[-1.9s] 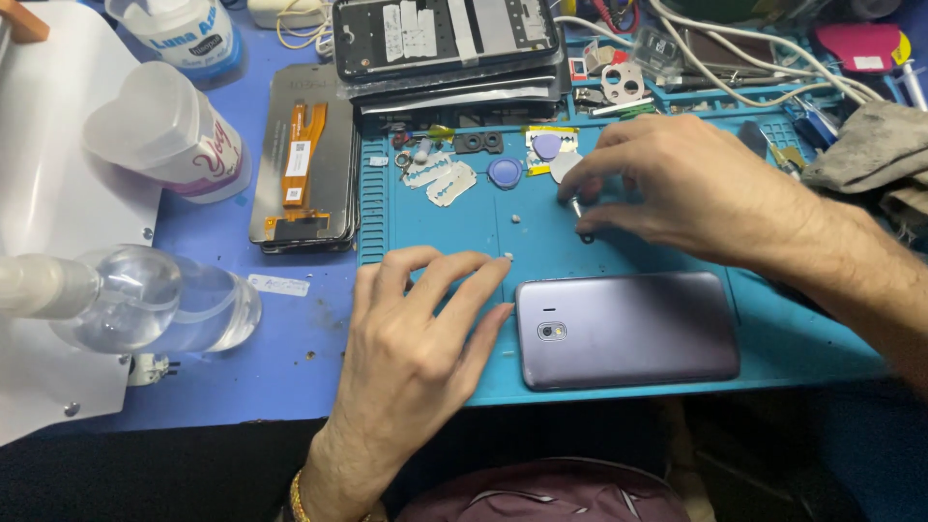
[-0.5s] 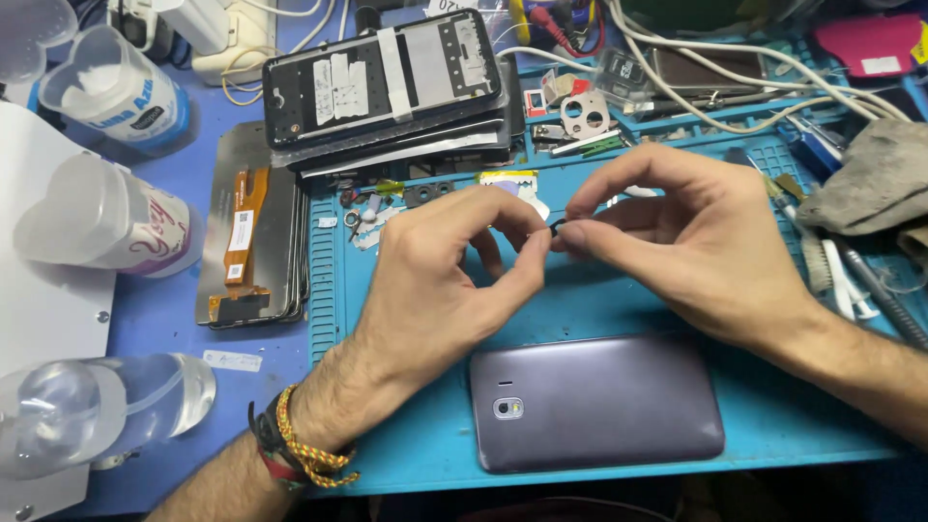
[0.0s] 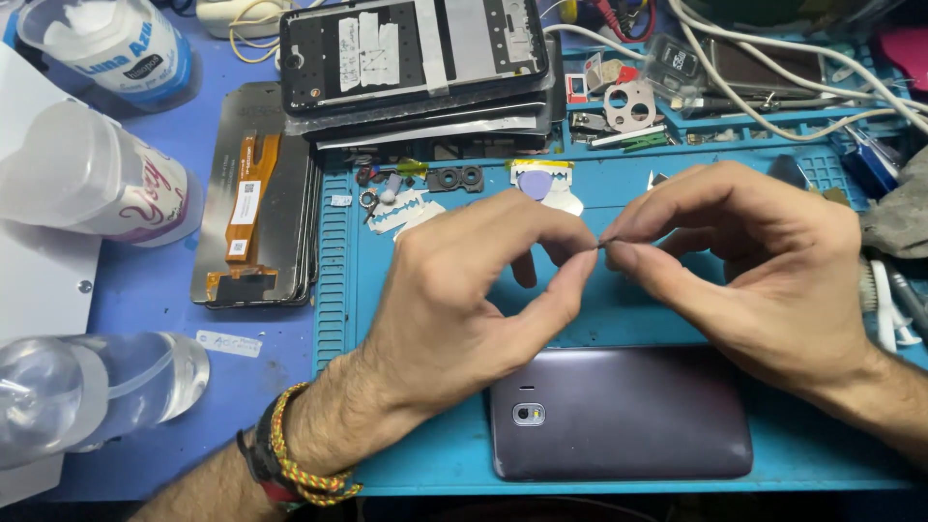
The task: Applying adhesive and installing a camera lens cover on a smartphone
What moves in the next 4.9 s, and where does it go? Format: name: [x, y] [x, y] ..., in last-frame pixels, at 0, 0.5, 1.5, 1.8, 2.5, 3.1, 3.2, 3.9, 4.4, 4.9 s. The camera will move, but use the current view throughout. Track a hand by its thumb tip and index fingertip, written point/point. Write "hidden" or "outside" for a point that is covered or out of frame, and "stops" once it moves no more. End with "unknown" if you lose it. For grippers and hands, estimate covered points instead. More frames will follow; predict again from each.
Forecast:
small black camera lens cover: [602, 245] [594, 252] [619, 235] [622, 236] [615, 232] [613, 249] [611, 250] [611, 253] [607, 252] [604, 257]
left hand: [585, 255]/[582, 266] [579, 252]/[573, 270] [585, 257]/[603, 222] [591, 259]/[619, 230] [595, 259]/[602, 239] [591, 256]/[598, 251] [585, 253]/[588, 251] [586, 253]/[593, 254] [582, 245]/[584, 250] [585, 249]/[584, 259]
right hand: [615, 253]/[634, 231] [624, 247]/[617, 226] [639, 240]/[629, 247] [640, 240]/[632, 250] [623, 240]/[631, 249] [624, 258]/[613, 242] [657, 231]/[613, 237] [630, 263]/[629, 244] [628, 261]/[627, 242] [618, 267]/[616, 251]

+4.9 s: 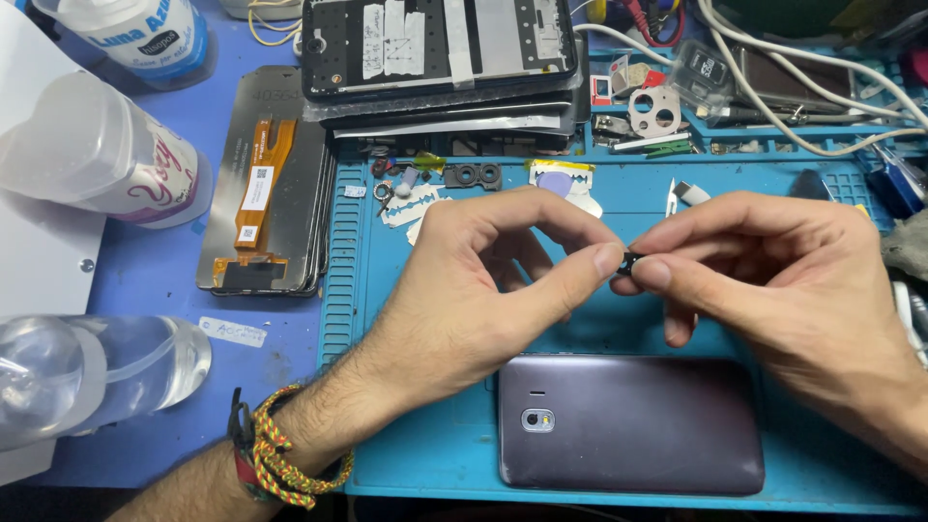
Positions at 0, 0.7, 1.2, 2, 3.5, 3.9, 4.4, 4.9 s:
small black camera lens cover: [629, 262] [629, 265] [639, 242] [644, 242] [641, 247] [641, 247] [637, 252] [626, 246]
left hand: [615, 253]/[613, 263] [616, 274]/[609, 270] [612, 245]/[606, 256] [615, 252]/[625, 260] [611, 251]/[625, 265] [607, 261]/[621, 266] [608, 249]/[615, 256] [612, 250]/[613, 261]
right hand: [640, 273]/[638, 257] [632, 283]/[636, 265] [665, 247]/[655, 237] [664, 249]/[663, 239] [660, 248]/[652, 240] [661, 249]/[652, 235] [675, 260]/[716, 190] [642, 258]/[640, 236]

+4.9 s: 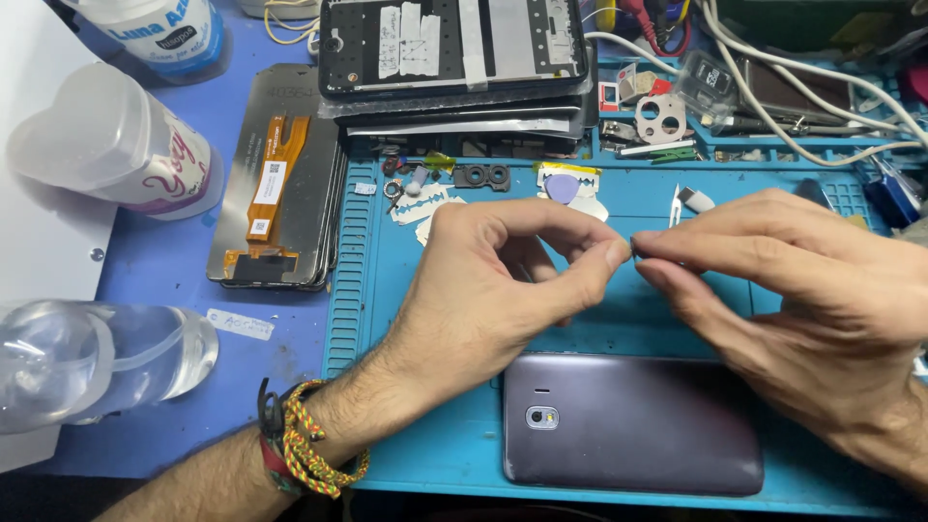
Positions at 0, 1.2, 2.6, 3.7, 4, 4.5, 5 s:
small black camera lens cover: [634, 248] [643, 265] [626, 257] [627, 268] [626, 268] [626, 269] [624, 276]
left hand: [620, 250]/[621, 262] [624, 271]/[633, 274] [613, 249]/[616, 268] [615, 257]/[612, 285] [614, 257]/[612, 285] [615, 259]/[612, 283] [616, 265]/[614, 295]
right hand: [649, 260]/[648, 239] [664, 235]/[658, 262] [659, 249]/[638, 248] [654, 253]/[637, 255] [656, 255]/[638, 252] [653, 257]/[638, 253] [658, 261]/[635, 267]

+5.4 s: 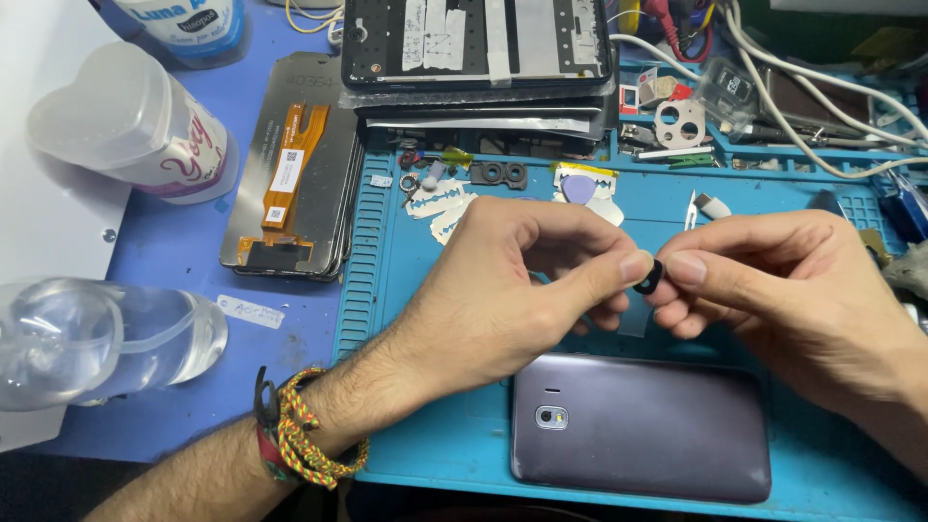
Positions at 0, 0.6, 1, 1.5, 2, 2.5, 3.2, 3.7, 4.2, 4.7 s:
small black camera lens cover: [650, 276] [679, 265] [710, 294] [680, 294] [653, 241] [646, 248] [654, 247] [658, 248] [657, 248] [669, 229]
clear plastic backing film: [635, 313] hidden hidden hidden [655, 209] [643, 214] [651, 213] [650, 209] [647, 208] [664, 198]
left hand: [648, 262]/[644, 289] [669, 275]/[666, 269] [640, 223]/[626, 229] [676, 280]/[666, 302] [639, 233]/[642, 255] [637, 242]/[624, 271] [643, 242]/[632, 273] [644, 243]/[636, 270] [646, 248]/[637, 268] [633, 227]/[595, 200]
right hand: [681, 265]/[652, 266] [677, 283]/[680, 254] [734, 301]/[728, 274] [693, 300]/[698, 278] [668, 281]/[656, 271] [667, 280]/[653, 271] [678, 278]/[663, 272] [680, 275]/[668, 268] [680, 273]/[666, 268] [693, 259]/[684, 247]

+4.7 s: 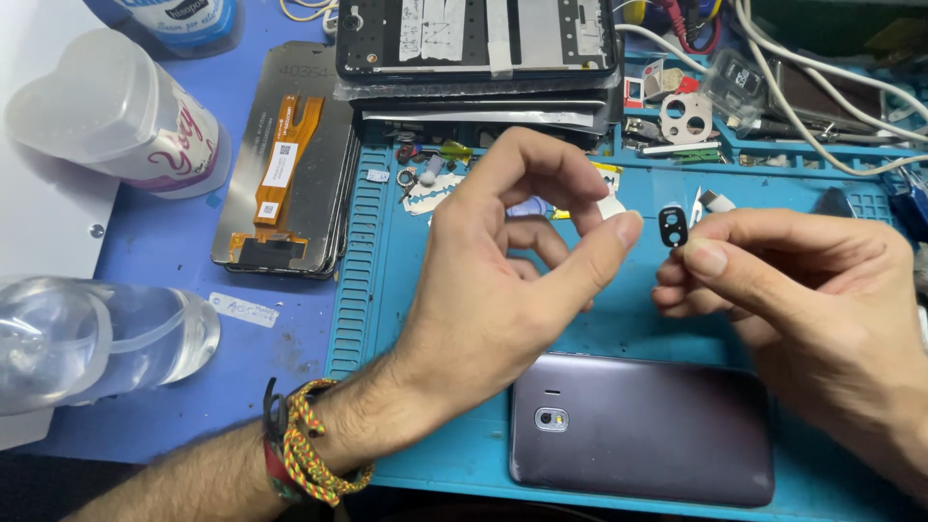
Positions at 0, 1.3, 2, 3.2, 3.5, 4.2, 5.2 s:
small black camera lens cover: [673, 226] [675, 245] [674, 242] [679, 250] [678, 245] [681, 273] [718, 236]
clear plastic backing film: [668, 194] hidden hidden hidden hidden hidden [697, 262]
left hand: [638, 224]/[598, 196] [667, 265]/[665, 270] [655, 254]/[649, 279] [653, 261]/[641, 291] [658, 256]/[668, 267] [627, 208]/[659, 216] [646, 229]/[674, 259]
right hand: [697, 258]/[688, 245] [680, 258]/[678, 267] [686, 257]/[685, 272] [682, 262]/[687, 268] [689, 261]/[680, 270] [698, 259]/[684, 260] [730, 236]/[718, 273]

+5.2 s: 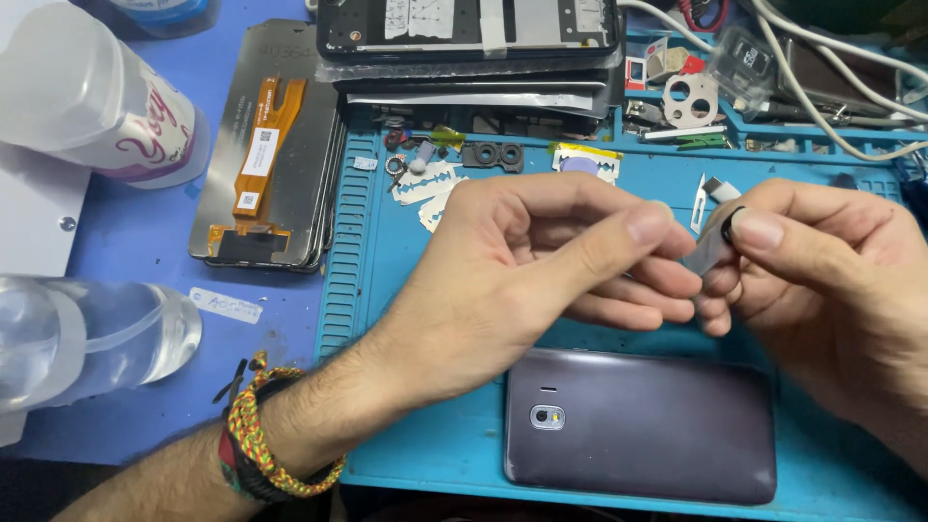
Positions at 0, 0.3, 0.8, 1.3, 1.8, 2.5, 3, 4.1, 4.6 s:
small black camera lens cover: [731, 226] [733, 232] [712, 274] [705, 277] [706, 281] [719, 283] [684, 254] [710, 334] [700, 279]
clear plastic backing film: [708, 254] [709, 264] [678, 329] [675, 337] [678, 336] [768, 270] [813, 236] hidden hidden
left hand: [660, 221]/[688, 252] [670, 242]/[688, 261] [696, 298]/[692, 294] [690, 293]/[679, 302] [685, 299]/[681, 305] [692, 297]/[681, 292] [669, 271]/[654, 266] [690, 326]/[691, 355] [666, 283]/[660, 284]
right hand: [745, 227]/[730, 266] [743, 233]/[731, 277] [745, 273]/[718, 269] [752, 276]/[710, 271] [753, 281]/[716, 274] [743, 295]/[718, 282] outside [862, 397]/[854, 345] [736, 279]/[723, 283]

